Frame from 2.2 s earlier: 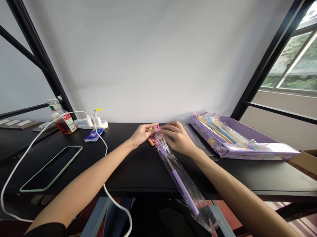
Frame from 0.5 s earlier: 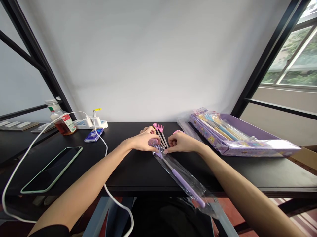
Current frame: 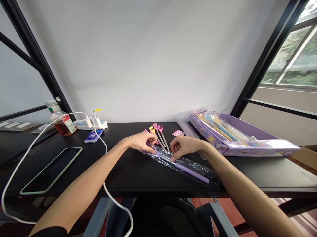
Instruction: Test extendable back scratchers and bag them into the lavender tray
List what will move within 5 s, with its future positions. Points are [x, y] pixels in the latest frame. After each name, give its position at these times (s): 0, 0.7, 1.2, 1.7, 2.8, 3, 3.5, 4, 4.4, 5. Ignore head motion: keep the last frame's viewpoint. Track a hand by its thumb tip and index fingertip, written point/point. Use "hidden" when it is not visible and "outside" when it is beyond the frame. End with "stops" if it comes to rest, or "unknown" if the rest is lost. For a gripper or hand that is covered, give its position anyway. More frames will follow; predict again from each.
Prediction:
purple back scratcher in clear bag: [178, 166] [190, 121] [224, 122] [221, 127] hidden hidden hidden hidden hidden hidden
pink claw back scratcher with telescopic rod: [164, 138] [164, 138] [164, 138] [164, 138] [169, 137] [172, 138] [165, 139] [165, 132] [166, 128] [166, 128]
pink scratcher handle: hidden hidden [151, 134] [151, 134] hidden hidden [151, 123] [147, 133] stops
left hand: [157, 154]/[154, 147] [171, 125]/[174, 121] [210, 146]/[212, 136] [210, 140]/[211, 132] [151, 138]/[155, 139] [151, 136]/[154, 136] [159, 127]/[157, 133] [152, 132]/[152, 133] [151, 137]/[149, 138] [149, 135]/[153, 130]
right hand: [172, 163]/[177, 156] [188, 118]/[186, 116] [222, 120]/[222, 114] [218, 122]/[217, 118] [171, 140]/[169, 136] [172, 141]/[171, 134] [163, 140]/[165, 136] [165, 134]/[164, 133] [164, 131]/[165, 130] [164, 131]/[165, 130]

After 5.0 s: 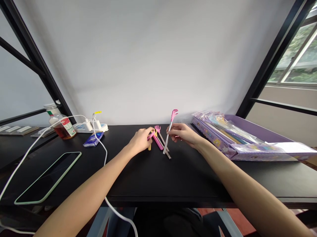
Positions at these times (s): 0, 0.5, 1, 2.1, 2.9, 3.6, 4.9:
pink claw back scratcher with telescopic rod: [169, 132] [178, 122] [178, 121] [181, 127] [182, 129] [184, 127] [173, 130]
pink scratcher handle: [151, 135] [153, 129] [158, 132] [155, 134] [155, 135] [156, 135] [152, 133]
left hand: [150, 138]/[155, 133] [153, 135]/[157, 125] [160, 131]/[162, 132] [161, 134]/[160, 137] [162, 135]/[157, 139] [165, 134]/[160, 138] [155, 133]/[158, 132]
right hand: [166, 134]/[167, 133] [174, 122]/[177, 122] [180, 119]/[181, 119] [174, 123]/[178, 126] [173, 123]/[173, 135] [173, 120]/[174, 132] [175, 125]/[183, 134]

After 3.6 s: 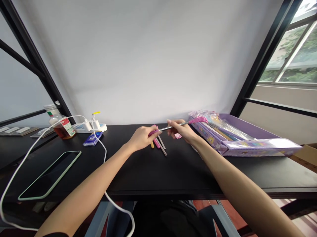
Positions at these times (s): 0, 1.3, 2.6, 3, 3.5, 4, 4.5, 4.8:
pink claw back scratcher with telescopic rod: [178, 125] [169, 129] [167, 132] [167, 134] [162, 127] [164, 124] [178, 121] [169, 120]
pink scratcher handle: [153, 133] [149, 131] [150, 136] [150, 136] [149, 132] [136, 133] [133, 131] [131, 129]
left hand: [161, 132]/[157, 137] [152, 132]/[155, 130] [160, 135]/[157, 142] [161, 136]/[160, 144] [156, 130]/[158, 129] [151, 129]/[152, 130] [137, 133]/[136, 137] [151, 127]/[150, 129]
right hand: [168, 119]/[170, 130] [171, 124]/[178, 132] [169, 123]/[177, 135] [169, 124]/[176, 136] [169, 120]/[169, 119] [174, 117]/[177, 120] [221, 103]/[218, 111] [184, 112]/[186, 119]

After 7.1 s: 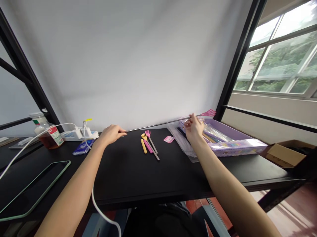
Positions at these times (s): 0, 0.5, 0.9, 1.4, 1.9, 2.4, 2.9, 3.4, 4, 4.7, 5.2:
pink claw back scratcher with telescopic rod: [166, 123] [173, 121] [164, 123] [160, 126] [156, 129] [156, 132] [161, 126] [154, 133] [154, 130] [157, 134] [148, 125]
pink scratcher handle: hidden hidden hidden [139, 133] hidden hidden hidden [145, 137] [148, 149] [150, 152] [152, 143]
clear plastic bag: hidden hidden hidden hidden hidden hidden [183, 144] [183, 144] [183, 144] [171, 139] [157, 133]
left hand: [126, 134]/[126, 135] [130, 132]/[128, 135] [148, 131]/[142, 138] [149, 132]/[143, 138] [153, 134]/[146, 140] [154, 135]/[149, 141] [118, 135]/[116, 138] [153, 137]/[148, 142] [156, 138]/[153, 141] [158, 143]/[156, 145] [152, 131]/[155, 133]
right hand: [195, 109]/[191, 118] [197, 108]/[192, 116] [168, 119]/[167, 122] [163, 123]/[163, 126] [158, 126]/[162, 131] [157, 128]/[161, 132] [203, 113]/[203, 120] [157, 128]/[161, 134] [176, 135]/[174, 133] unknown

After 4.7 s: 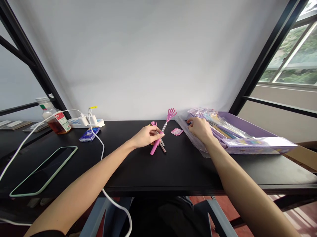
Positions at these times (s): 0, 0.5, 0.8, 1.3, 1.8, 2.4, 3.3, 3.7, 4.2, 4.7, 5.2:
pink claw back scratcher with telescopic rod: [165, 125] [156, 115] [157, 117] [155, 114] [165, 138] [168, 131] [163, 127] [149, 123] [140, 120] [142, 117] [139, 115]
pink scratcher handle: [157, 144] [159, 135] [159, 136] [168, 126] [177, 136] [182, 130] [174, 128] [164, 127] [161, 126] [160, 128] [154, 128]
clear plastic bag: [183, 131] [169, 123] [168, 131] [151, 135] [140, 128] [142, 127] [143, 126] [139, 122] [132, 117] [139, 115] [142, 119]
left hand: [166, 135]/[163, 137] [160, 121]/[163, 124] [162, 124]/[163, 126] [154, 125]/[145, 117] [147, 117]/[143, 121] [142, 115]/[141, 117] [148, 115]/[146, 119] [157, 121]/[160, 122] [157, 120]/[161, 122] [157, 121]/[162, 123] [164, 131]/[162, 124]

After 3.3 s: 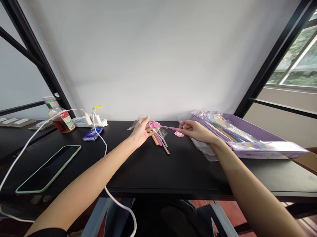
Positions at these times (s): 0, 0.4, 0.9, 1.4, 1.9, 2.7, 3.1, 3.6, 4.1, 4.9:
pink claw back scratcher with telescopic rod: [166, 128] [153, 123] [144, 120] [146, 117] [143, 115] [149, 118] [149, 117] [159, 120] [171, 130] [174, 148]
pink scratcher handle: [178, 130] [167, 128] [165, 127] [164, 129] [158, 129] [160, 131] [163, 135] [166, 141] [170, 150] [193, 165]
clear plastic bag: [149, 127] [146, 123] [138, 118] [144, 116] [147, 120] [153, 123] [152, 122] [161, 127] [170, 133] [182, 158]
left hand: [151, 116]/[149, 120] [161, 122]/[164, 123] [161, 121]/[165, 123] [162, 122]/[166, 124] [168, 132]/[166, 125] [170, 136]/[169, 130] [170, 146]/[172, 132] [168, 147]/[172, 137] [171, 151]/[169, 149] [159, 130]/[157, 123]
right hand: [176, 131]/[181, 132] [171, 129]/[176, 127] [173, 132]/[174, 128] [172, 141]/[170, 138] [166, 140]/[178, 133] [170, 141]/[171, 138] [168, 139]/[174, 134] [169, 130]/[168, 131] [170, 128]/[171, 130] [171, 150]/[180, 148]

